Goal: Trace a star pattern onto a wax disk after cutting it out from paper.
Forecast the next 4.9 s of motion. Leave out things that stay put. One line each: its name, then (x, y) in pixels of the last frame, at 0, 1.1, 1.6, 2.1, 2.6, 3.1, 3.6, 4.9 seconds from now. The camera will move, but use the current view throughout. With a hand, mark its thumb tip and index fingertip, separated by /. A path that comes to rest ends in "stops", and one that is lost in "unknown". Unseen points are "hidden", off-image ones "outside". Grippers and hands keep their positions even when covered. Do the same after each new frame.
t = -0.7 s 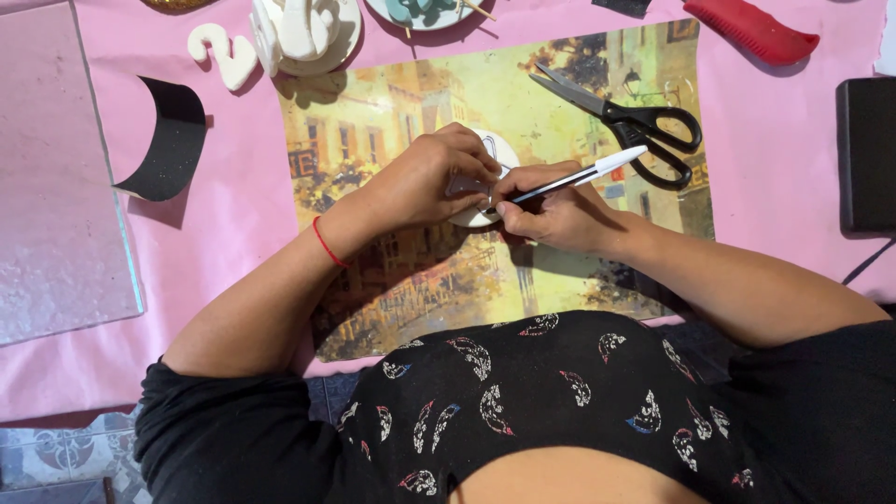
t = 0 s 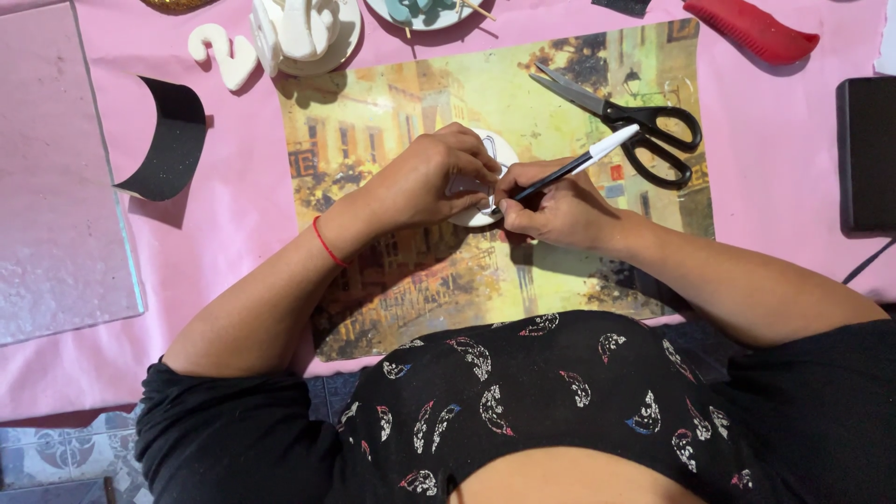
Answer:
black pen with white cap: (564, 169) (552, 196) (562, 212) (555, 217) (590, 196) (569, 159) (558, 176) (576, 136)
left hand: (485, 201)/(487, 189) (487, 197)/(483, 182) (473, 175)/(470, 171) (469, 193)/(471, 186) (470, 213)/(479, 182) stops
right hand: (499, 206)/(501, 208) (511, 211)/(520, 163) (507, 203)/(513, 190) (509, 191)/(512, 201) (528, 185)/(505, 186) (501, 193)/(491, 187) (493, 194)/(488, 193) (510, 186)/(509, 188)

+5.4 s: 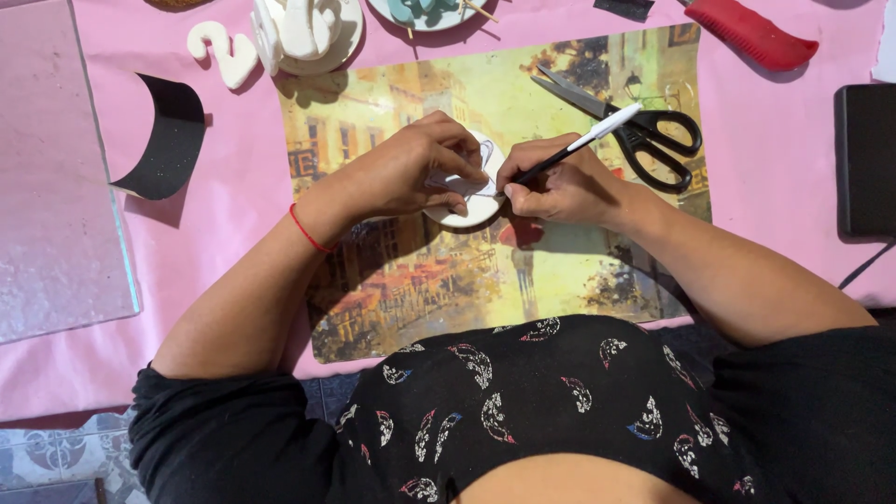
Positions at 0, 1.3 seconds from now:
black pen with white cap: (567, 151) (528, 95)
round white wax disk: (466, 182) (473, 164)
paper star template: (465, 181) (476, 161)
left hand: (469, 213)/(478, 184) (463, 158)/(449, 109)
right hand: (508, 192)/(508, 195) (535, 132)/(557, 135)

